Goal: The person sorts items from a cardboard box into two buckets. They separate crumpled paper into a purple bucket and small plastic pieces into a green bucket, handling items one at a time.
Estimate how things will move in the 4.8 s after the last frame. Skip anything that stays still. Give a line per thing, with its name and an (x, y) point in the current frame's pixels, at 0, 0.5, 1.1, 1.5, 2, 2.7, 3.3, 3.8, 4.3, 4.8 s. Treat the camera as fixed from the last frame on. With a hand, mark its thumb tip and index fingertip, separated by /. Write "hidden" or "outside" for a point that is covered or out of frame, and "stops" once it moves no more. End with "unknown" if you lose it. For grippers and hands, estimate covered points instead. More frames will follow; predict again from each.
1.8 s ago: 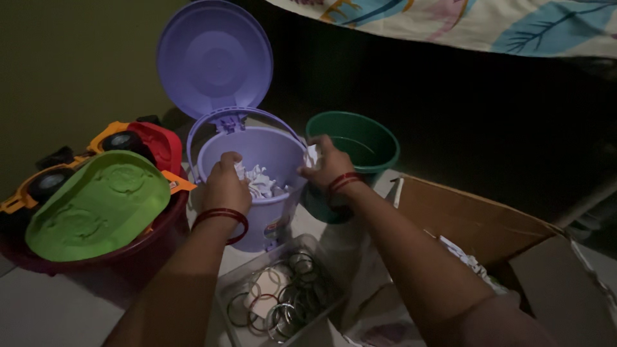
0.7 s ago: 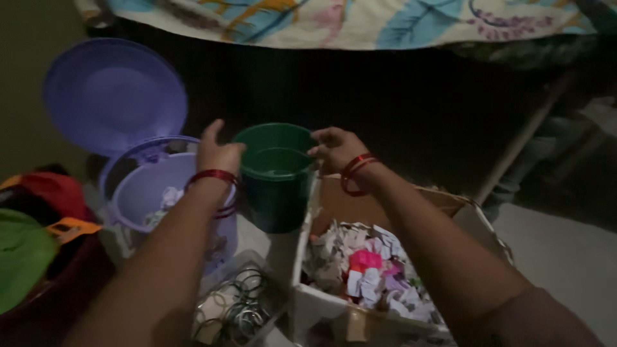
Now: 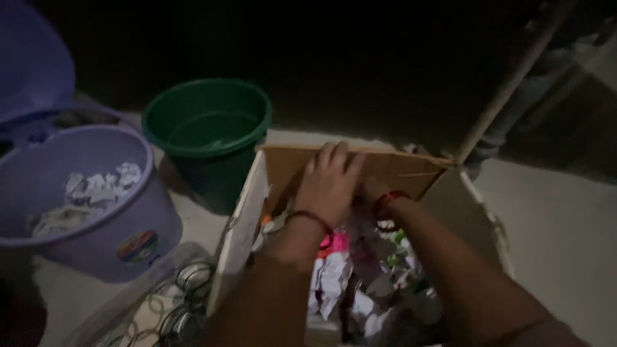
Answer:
flat red plastic toy piece: hidden hidden hidden hidden hidden (355, 165) (320, 142) (258, 107) (241, 127) (227, 146)
left hand: (340, 184)/(356, 154) (338, 180)/(349, 149) (333, 188)/(350, 150) (336, 187)/(347, 152) (333, 189)/(346, 152) (360, 192)/(342, 139) (331, 161)/(292, 126) (277, 105)/(238, 99) (302, 129)/(263, 98) (323, 179)/(310, 144)
right hand: (354, 204)/(353, 200) (360, 230)/(358, 225) (366, 242)/(361, 230) (366, 243)/(361, 226) (344, 234)/(337, 209) (364, 152)/(366, 144) (366, 155)/(362, 147) (366, 161)/(357, 155) (360, 162)/(354, 156) (351, 158)/(349, 151)

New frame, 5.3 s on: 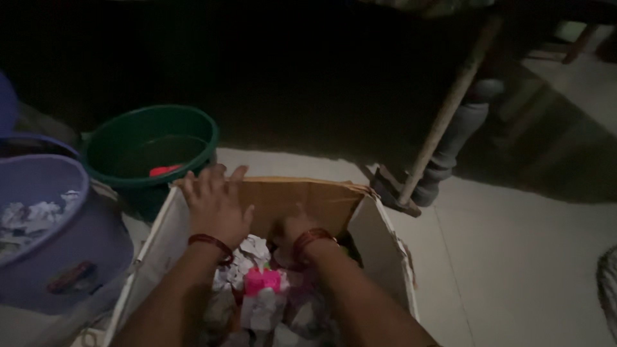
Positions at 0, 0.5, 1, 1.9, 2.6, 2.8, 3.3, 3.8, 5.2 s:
pink toy with picture sticker: hidden hidden hidden (248, 240) (262, 228) (266, 224) (257, 230) (273, 233) (313, 212)
small pink plastic piece: hidden hidden hidden hidden hidden hidden (252, 211) (252, 213) (225, 203)
large crumpled off-white paper: hidden hidden hidden (253, 271) (236, 229) (230, 218) (262, 284) stops
crumpled white paper scrap: hidden hidden hidden (255, 229) (267, 201) (263, 197) (271, 215) (278, 216) (303, 248)
left hand: (248, 207)/(238, 168) (237, 203)/(227, 166) (232, 197)/(234, 164) (238, 203)/(230, 167) (222, 193)/(247, 169) (241, 191)/(236, 171) (250, 227)/(256, 207) (248, 227)/(252, 206) (206, 214)/(217, 197)
right hand: (276, 241)/(286, 235) (293, 266)/(301, 254) (280, 284)/(288, 267) (264, 259)/(270, 231) (249, 222)/(264, 199) (242, 215)/(265, 209) (262, 244)/(267, 215) (274, 246)/(263, 210) (319, 219)/(317, 196)

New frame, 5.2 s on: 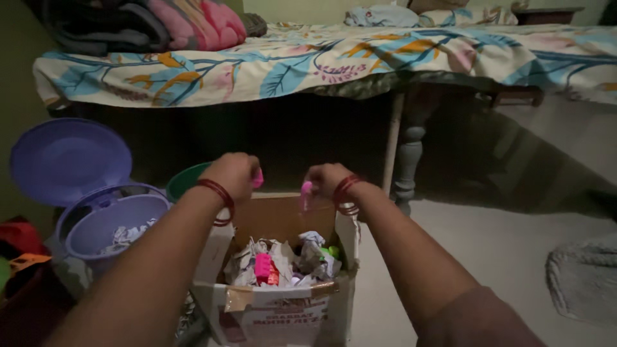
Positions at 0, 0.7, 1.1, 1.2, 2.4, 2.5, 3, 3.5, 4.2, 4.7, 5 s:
pink toy with picture sticker: (307, 192) (269, 160) (233, 169) (225, 171) (198, 187) (212, 198) hidden hidden hidden hidden hidden
small pink plastic piece: (257, 178) (226, 152) (180, 171) (171, 174) (169, 176) (169, 175) (209, 173) hidden hidden hidden hidden
left hand: (248, 183)/(253, 176) (220, 157)/(227, 141) (181, 178)/(181, 164) (169, 181)/(170, 167) (170, 178)/(164, 172) (170, 177)/(163, 172) (179, 165)/(173, 152) (177, 166)/(173, 155) (257, 206)/(244, 188) (252, 212)/(247, 190) (246, 207)/(245, 188)
right hand: (310, 194)/(308, 183) (276, 162)/(273, 149) (235, 169)/(239, 162) (226, 165)/(228, 160) (203, 170)/(212, 154) (206, 170)/(214, 156) (231, 167)/(232, 161) (270, 182)/(272, 172) (276, 197)/(280, 188) (270, 235)/(264, 226) (268, 267)/(259, 259)

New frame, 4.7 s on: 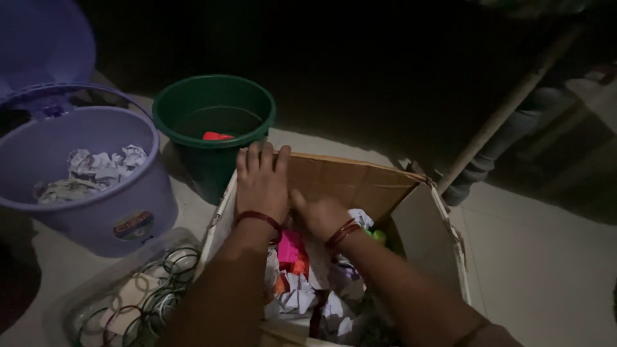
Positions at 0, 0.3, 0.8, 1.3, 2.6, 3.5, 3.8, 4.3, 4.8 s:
large crumpled off-white paper: (318, 265) (318, 265) (318, 265) hidden (313, 210) (308, 214) (305, 198) (295, 190) (295, 173)
pink building block: (289, 247) (289, 247) (303, 249) (277, 244) (338, 190) (348, 235) stops
left hand: (284, 182)/(283, 147) (278, 173)/(282, 145) (279, 179)/(282, 146) (277, 176)/(281, 144) (287, 197)/(297, 185) (298, 209)/(295, 194) (298, 195)/(294, 190) (300, 183)/(295, 177) (277, 154)/(283, 162)
right hand: (301, 214)/(293, 197) (291, 256)/(278, 239) (304, 261)/(311, 249) (289, 257)/(284, 230) (339, 219)/(351, 216) (353, 238)/(348, 207) (303, 209)/(308, 183) (320, 183)/(324, 184) (287, 170)/(302, 166)

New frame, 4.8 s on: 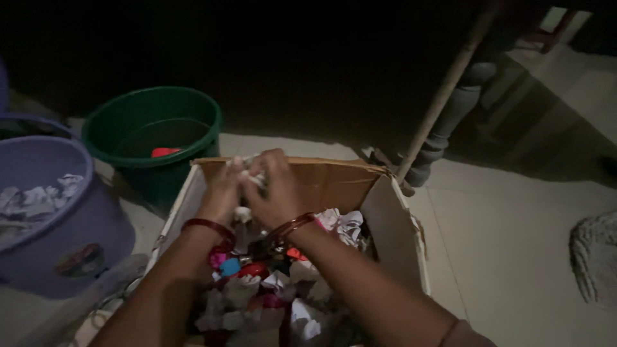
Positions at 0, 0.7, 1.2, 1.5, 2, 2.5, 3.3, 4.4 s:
large crumpled off-white paper: (251, 178) (241, 186) (245, 165) (227, 156) (221, 185) (232, 170) outside hidden
left hand: (232, 161)/(244, 168) (226, 157)/(243, 171) (215, 135)/(251, 134) (203, 131)/(248, 125) (190, 135)/(217, 156) (227, 148)/(231, 144) outside (217, 162)/(229, 158)
right hand: (239, 177)/(254, 171) (248, 156)/(269, 171) (249, 168)/(260, 144) (226, 184)/(240, 126) (228, 205)/(210, 160) (249, 185)/(257, 167) (72, 183)/(84, 155) (282, 152)/(292, 125)

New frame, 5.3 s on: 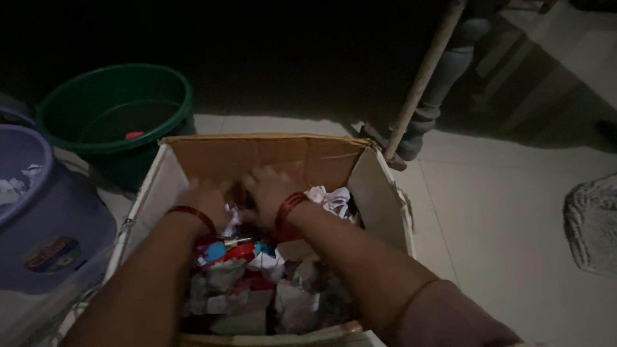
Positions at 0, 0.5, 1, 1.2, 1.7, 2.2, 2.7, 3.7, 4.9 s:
red toy frying pan: (237, 253) (237, 253) (237, 253) (237, 253) (242, 205) (251, 193) (256, 194) (249, 167) (184, 73)
left hand: (235, 208)/(229, 187) (226, 238)/(228, 212) (221, 229)/(223, 208) (221, 226)/(225, 208) (238, 185)/(238, 200) (232, 189)/(240, 187) (244, 202)/(246, 199) (231, 178)/(241, 173) (191, 124)/(189, 108)
right hand: (244, 216)/(247, 183) (264, 264)/(243, 229) (245, 296)/(233, 246) (254, 282)/(249, 247) (261, 210)/(263, 198) (277, 218)/(278, 197) (263, 218)/(255, 184) (261, 156)/(259, 151) (272, 144)/(270, 134)

